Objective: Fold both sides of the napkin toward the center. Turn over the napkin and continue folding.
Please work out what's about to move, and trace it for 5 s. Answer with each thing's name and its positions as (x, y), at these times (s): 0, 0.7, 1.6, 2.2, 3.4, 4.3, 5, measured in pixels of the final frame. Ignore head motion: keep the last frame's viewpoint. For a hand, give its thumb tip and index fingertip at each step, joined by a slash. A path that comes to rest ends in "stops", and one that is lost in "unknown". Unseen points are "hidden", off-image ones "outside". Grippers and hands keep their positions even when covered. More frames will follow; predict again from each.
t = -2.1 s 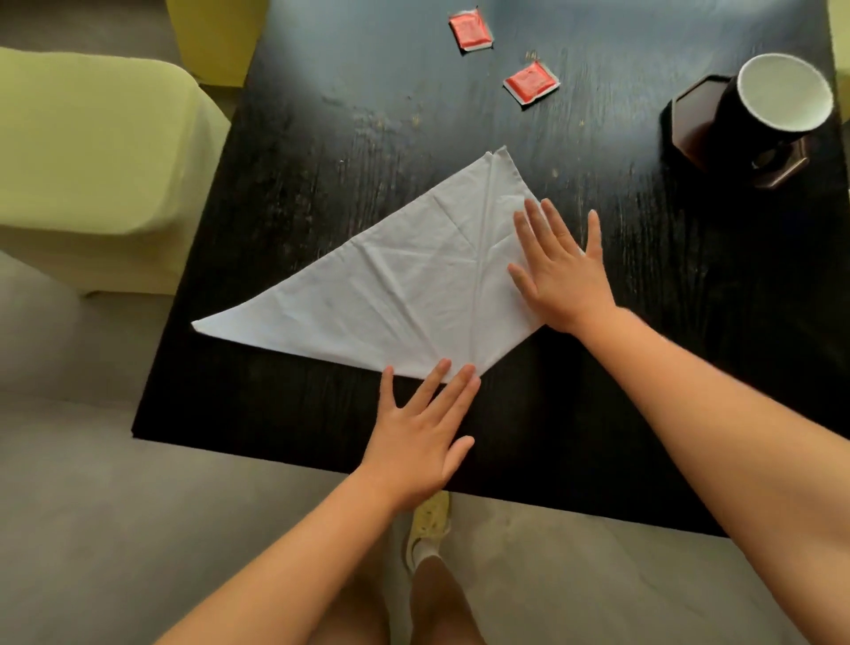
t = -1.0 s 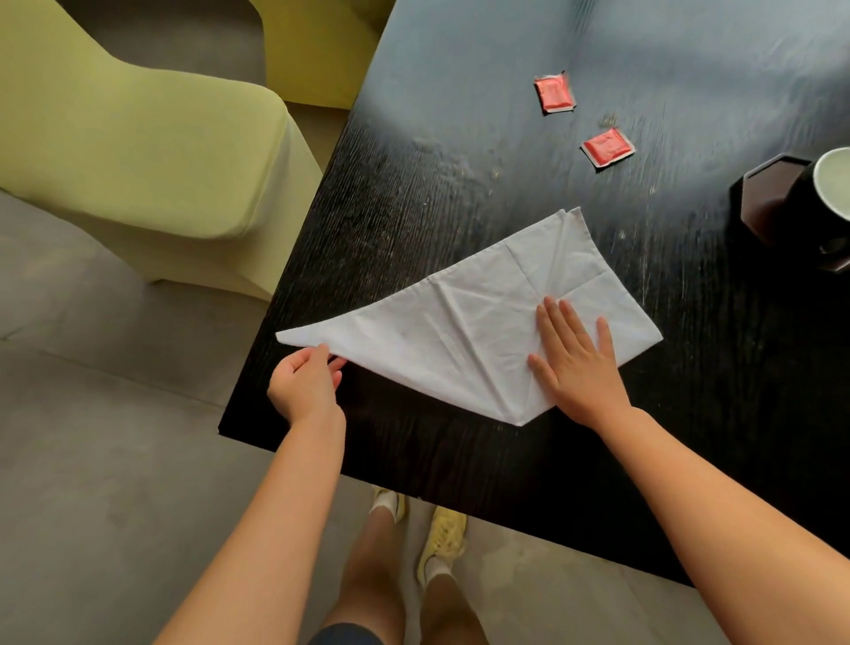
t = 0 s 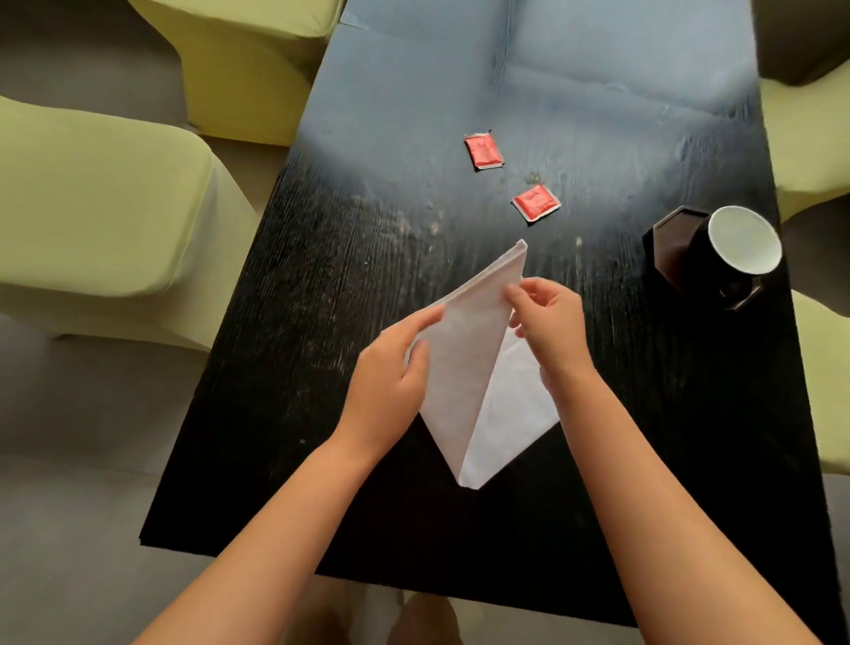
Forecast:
white cloth napkin: (481, 372) (475, 375) (469, 372) (469, 374) (473, 377) (505, 258) (490, 355)
left hand: (421, 338)/(443, 301) (467, 407)/(460, 363) (450, 357)/(436, 313) (503, 476)/(517, 429) (444, 308)/(445, 296) (484, 210)/(486, 212) (451, 412)/(459, 386)
right hand: (506, 286)/(496, 292) (496, 276)/(496, 281) (465, 317)/(461, 276) (466, 317)/(461, 275) (541, 329)/(539, 324) (589, 220)/(585, 216) (549, 441)/(532, 399)

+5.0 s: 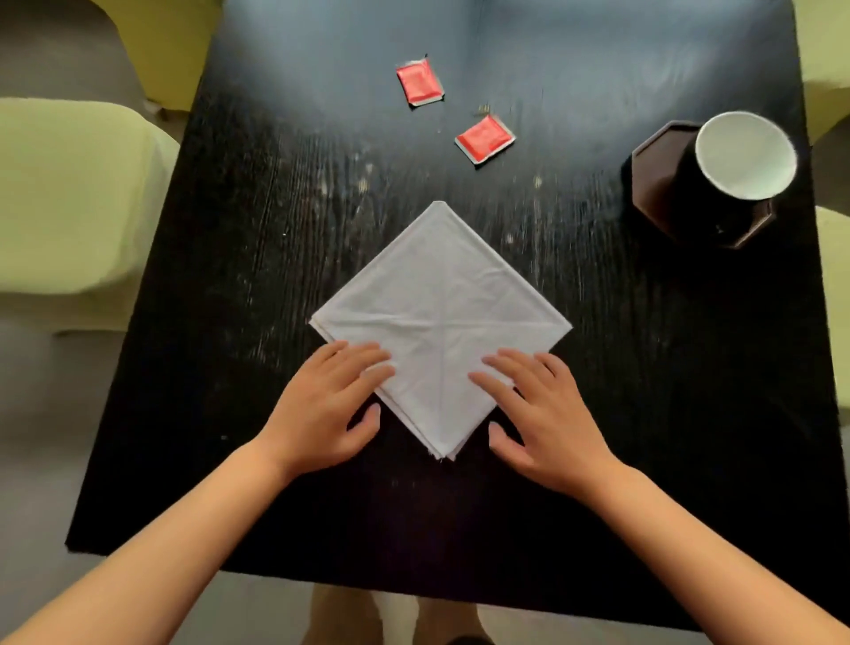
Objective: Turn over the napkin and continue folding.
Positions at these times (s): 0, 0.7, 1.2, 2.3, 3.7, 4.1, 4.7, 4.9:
left hand: (376, 400)/(389, 369) (420, 426)/(426, 364) (404, 392)/(407, 398) (371, 319)/(370, 308) (428, 333)/(427, 289) (379, 350)/(365, 299) (477, 352)/(473, 294) (478, 351)/(473, 291)
right hand: (491, 425)/(476, 377) (471, 405)/(464, 372) (465, 402)/(471, 408) (482, 316)/(481, 313) (437, 327)/(445, 282) (472, 341)/(486, 293) (549, 360)/(552, 372) (546, 368)/(541, 365)

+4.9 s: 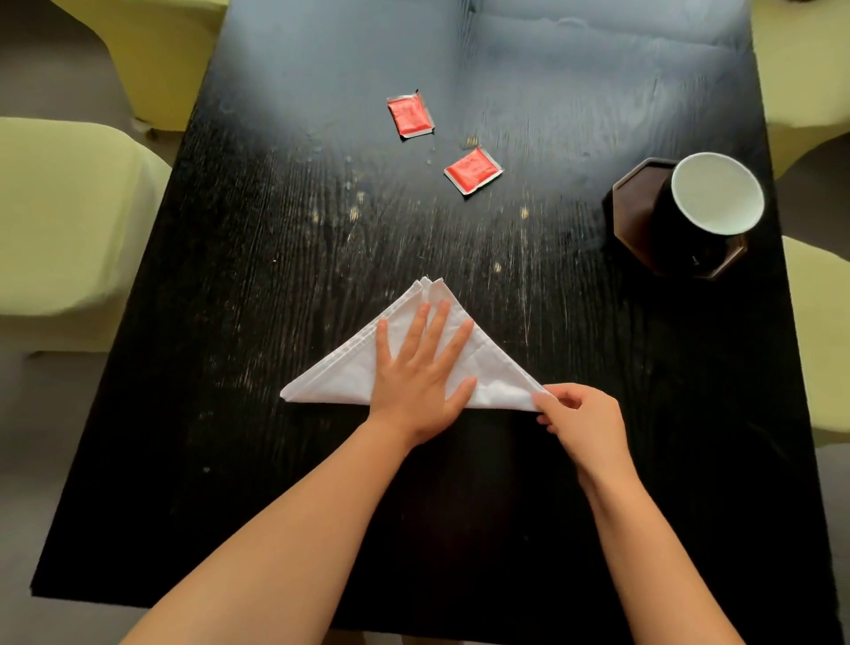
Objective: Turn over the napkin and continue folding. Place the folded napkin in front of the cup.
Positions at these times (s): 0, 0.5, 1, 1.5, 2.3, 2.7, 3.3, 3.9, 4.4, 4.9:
white cloth napkin: (425, 359) (425, 358) (368, 357) (363, 364) (375, 360) (369, 366) (381, 372) (388, 341) (525, 374) (718, 355)
left hand: (468, 377)/(463, 318) (398, 343)/(356, 290) (347, 378)/(351, 374) (285, 398)/(297, 393) (379, 383)/(371, 339) (304, 417)/(269, 373) (310, 371)/(312, 357) (324, 321)/(340, 308) (439, 320)/(448, 315) (636, 326)/(636, 319)
right hand: (535, 394)/(530, 392) (528, 379)/(521, 376) (357, 378)/(340, 378) (389, 359)/(391, 303) (386, 344)/(379, 296) (412, 324)/(386, 298) (417, 334)/(393, 326) (492, 328)/(494, 303) (650, 373)/(652, 360) (802, 351)/(800, 339)

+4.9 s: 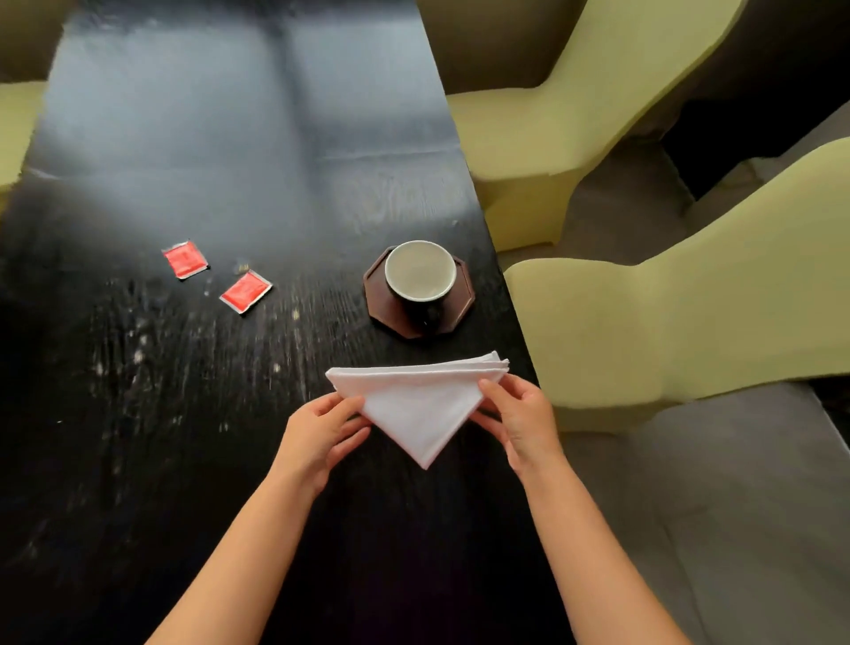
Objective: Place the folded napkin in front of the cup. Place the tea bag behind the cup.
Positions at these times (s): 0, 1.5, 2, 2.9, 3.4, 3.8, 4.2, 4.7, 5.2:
white cloth napkin: (422, 402) (448, 393) (449, 377) stops
red tea bag packet: (185, 259) (185, 259) (185, 259) (187, 258) (201, 270) (191, 300) (192, 329) (146, 306) (75, 272)
red tea bag packet: (246, 291) (246, 291) (246, 291) (245, 294) (247, 294) (253, 308) (252, 339) (168, 315) (86, 277)
left hand: (361, 397)/(363, 389) (450, 428)/(438, 386) (302, 365)/(295, 354) (190, 285)/(181, 243) (187, 275)/(193, 254) (182, 303)/(193, 297) (174, 341)/(190, 319) (117, 299)/(120, 302) (24, 275)/(27, 261)
right hand: (479, 380)/(475, 372) (466, 409)/(463, 371) (358, 354)/(361, 350) (245, 298)/(222, 279) (225, 294)/(241, 300) (242, 303)/(235, 305) (244, 333)/(246, 338) (148, 300)/(151, 297) (46, 239)/(52, 241)

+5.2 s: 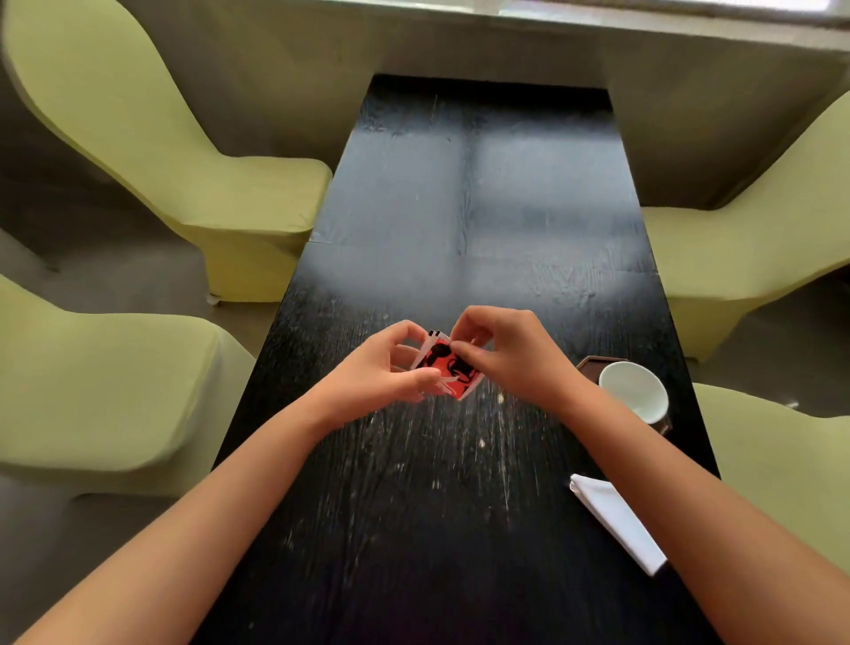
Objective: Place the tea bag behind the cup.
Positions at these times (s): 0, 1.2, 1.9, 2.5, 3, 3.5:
red tea bag packet: (442, 362) (619, 353) (701, 299) (611, 346) (606, 356) (608, 358)
red tea bag packet: (452, 368) (621, 361) (706, 303) (612, 349) (606, 359) (608, 360)
left hand: (440, 369)/(435, 356) (598, 350)/(601, 345) (669, 298)/(675, 295) (594, 344)/(592, 343) (588, 352)/(586, 352) (588, 350)/(587, 352)
right hand: (451, 344)/(455, 346) (644, 356)/(653, 355) (728, 298)/(742, 299) (626, 344)/(628, 347) (619, 352)/(623, 356) (620, 352)/(626, 355)

